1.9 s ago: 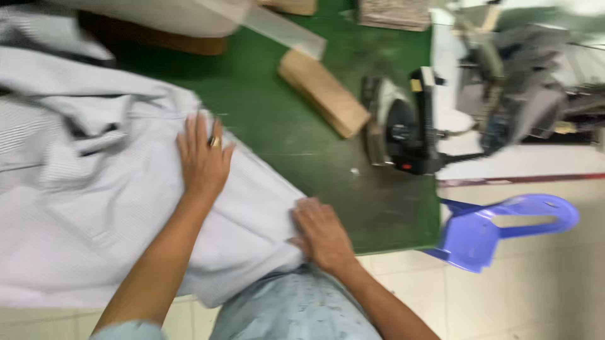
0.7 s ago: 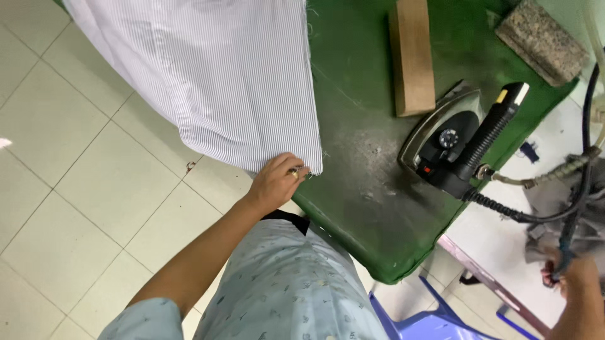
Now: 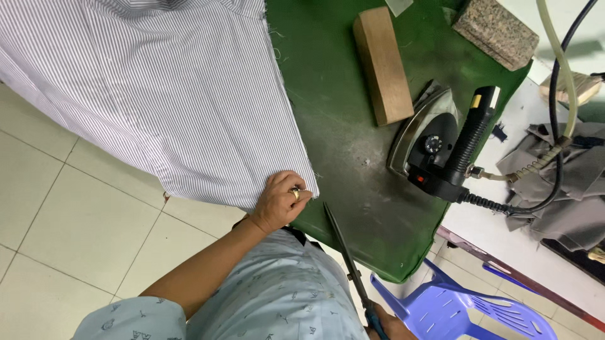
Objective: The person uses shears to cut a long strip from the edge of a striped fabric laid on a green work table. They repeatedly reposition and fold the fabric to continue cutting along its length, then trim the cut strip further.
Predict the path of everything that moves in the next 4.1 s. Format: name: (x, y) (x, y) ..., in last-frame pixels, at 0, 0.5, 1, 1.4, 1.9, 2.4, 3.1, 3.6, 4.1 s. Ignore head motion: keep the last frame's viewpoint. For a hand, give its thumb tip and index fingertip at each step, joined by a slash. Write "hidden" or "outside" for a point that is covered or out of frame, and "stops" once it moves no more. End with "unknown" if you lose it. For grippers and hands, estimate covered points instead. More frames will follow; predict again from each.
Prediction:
striped shirt: (165, 80) (152, 83) (153, 83) (145, 70) (136, 69) (152, 88) (143, 81) (133, 70) (126, 60)
blue-handled shears: (356, 279) (336, 254) (336, 247) (334, 241) (330, 222) (329, 222) (322, 207) (314, 191) (308, 176)
left hand: (312, 194)/(307, 197) (313, 196)/(304, 201) (312, 196)/(298, 208) (312, 197)/(303, 206) (311, 198)/(309, 203) (311, 199)/(312, 201) (307, 198)/(311, 199) (270, 131)/(274, 113) (270, 108)/(272, 80)
right hand: (366, 327)/(364, 301) (327, 294)/(338, 272) (339, 288)/(344, 283) (340, 285)/(340, 280) (333, 264)/(342, 262) (338, 266)/(343, 263) (325, 248)/(331, 247) (319, 234)/(327, 234) (313, 222)/(319, 221)

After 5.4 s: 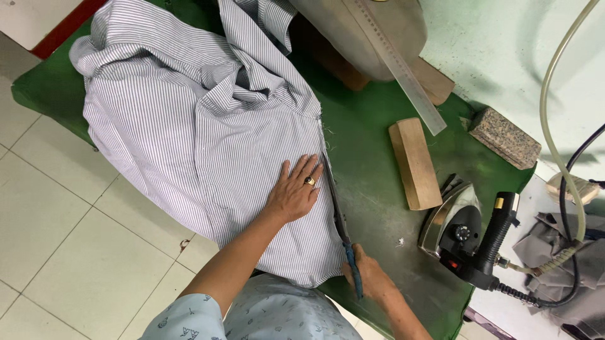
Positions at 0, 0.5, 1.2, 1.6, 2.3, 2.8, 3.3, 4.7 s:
striped shirt: (208, 137) (208, 134) (208, 134) (207, 131) (219, 141) (230, 173) (252, 176) (217, 162)
blue-handled shears: (341, 225) (338, 215) (333, 203) (368, 235) (388, 216) stops
left hand: (320, 190)/(321, 165) (319, 188)/(320, 165) (317, 188)/(319, 164) (316, 186)/(318, 164) (233, 184)/(192, 164) (250, 275)/(242, 247) (248, 73)/(221, 70) (199, 71)/(175, 60)
right hand: (343, 265)/(349, 263) (341, 254)/(348, 253) (335, 241)/(338, 241) (364, 268)/(374, 270) (340, 251)/(345, 260) (348, 315)/(354, 335) (355, 236)/(358, 241) (284, 151)/(291, 154)

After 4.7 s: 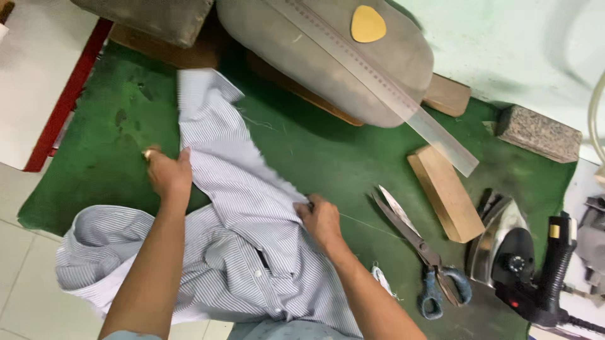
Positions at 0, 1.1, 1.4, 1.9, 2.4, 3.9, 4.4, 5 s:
striped shirt: (232, 236) (252, 233) (242, 235) (247, 248) (245, 253) (243, 256) (242, 256) (241, 247)
blue-handled shears: (427, 255) (427, 255) (420, 245) (421, 246) outside (374, 323) (369, 312) (366, 306)
left hand: (188, 149)/(160, 146) (305, 192)/(308, 191) (335, 267)/(333, 259) (354, 291)/(339, 277) (344, 282)/(341, 289) (343, 289)/(344, 279) (322, 238)/(319, 239) (320, 219)/(322, 194)
right hand: (298, 208)/(305, 207) (335, 251)/(350, 247) (411, 272)/(420, 262) (437, 306)/(446, 263) outside outside outside outside

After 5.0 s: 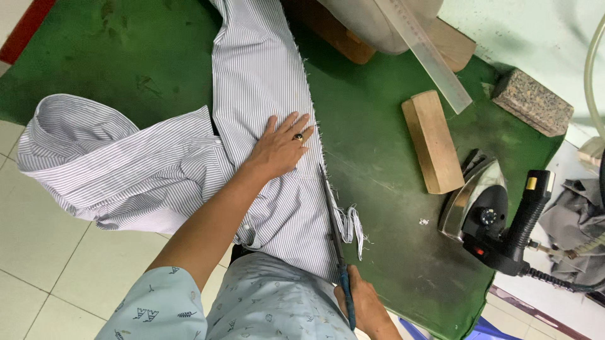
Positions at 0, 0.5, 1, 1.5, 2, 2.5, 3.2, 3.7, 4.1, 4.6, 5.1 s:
striped shirt: (222, 165) (222, 165) (223, 163) (224, 165) (223, 166) (221, 163) (227, 159) (235, 159) (239, 158) (238, 164) (253, 172)
blue-handled shears: (338, 246) (338, 245) (337, 239) (339, 239) (336, 221) (334, 217) (329, 201) (327, 184) (326, 171) (346, 208) (345, 220)
left hand: (306, 149)/(313, 127) (306, 148)/(311, 125) (306, 147)/(314, 127) (306, 147)/(314, 127) (299, 133)/(309, 117) (290, 118)/(303, 101) (292, 105)/(305, 87) (295, 101)/(303, 81) (295, 100)/(301, 78) (301, 145)/(294, 117) (284, 125)/(285, 102)
right hand: (337, 288)/(343, 282) (343, 289)/(339, 284) (334, 278)/(343, 274) (338, 283)/(345, 284) (336, 262)/(341, 254) (335, 260)/(342, 256) (331, 241)/(327, 235) (328, 224)/(333, 224) (325, 211)/(333, 206) (353, 246)/(354, 245) (357, 260)/(358, 262)

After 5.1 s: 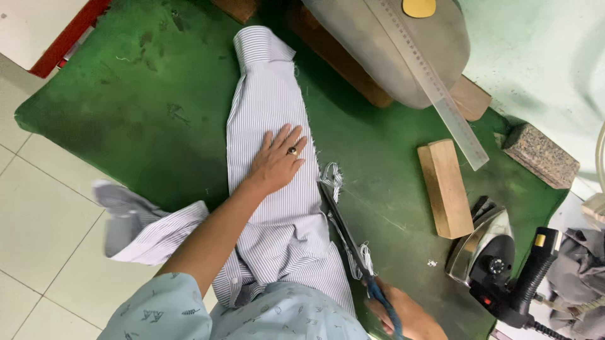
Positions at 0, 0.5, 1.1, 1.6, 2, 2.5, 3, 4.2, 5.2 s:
striped shirt: (269, 203) (272, 195) (271, 188) (269, 188) (270, 189) (270, 188) (272, 186) (262, 181) (263, 179)
blue-handled shears: (357, 260) (353, 269) (328, 246) (324, 244) (324, 231) (320, 216) (318, 203) (305, 167) (301, 147)
left hand: (303, 160)/(305, 138) (307, 162)/(306, 134) (302, 157)/(306, 133) (301, 157)/(305, 133) (301, 156)/(303, 132) (299, 156)/(300, 131) (294, 120)/(296, 99) (286, 119)/(288, 94) (284, 118)/(288, 93)
right hand: (367, 301)/(368, 302) (362, 311)/(355, 304) (330, 291)/(337, 290) (323, 285)/(323, 280) (323, 274)/(330, 265) (315, 257)/(323, 255) (315, 243)/(321, 243) (302, 204)/(305, 207) (288, 187)/(296, 184)

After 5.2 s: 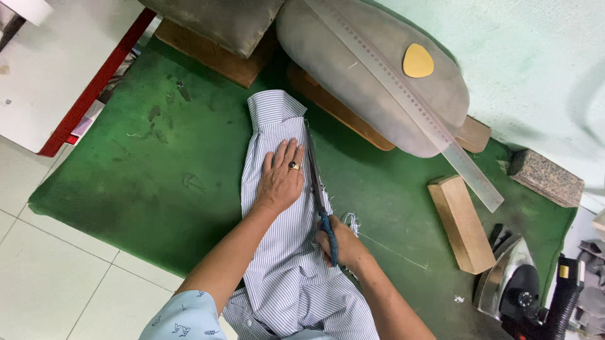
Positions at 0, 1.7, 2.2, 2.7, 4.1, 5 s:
striped shirt: (285, 234) (288, 238) (306, 308) (344, 228) (329, 216) (295, 234)
blue-handled shears: (320, 198) (432, 259) stops
left hand: (299, 170)/(301, 147) (262, 317)/(259, 294) (287, 311)/(294, 278) (229, 105)/(210, 91) (243, 295)/(242, 299) outside/(112, 331)

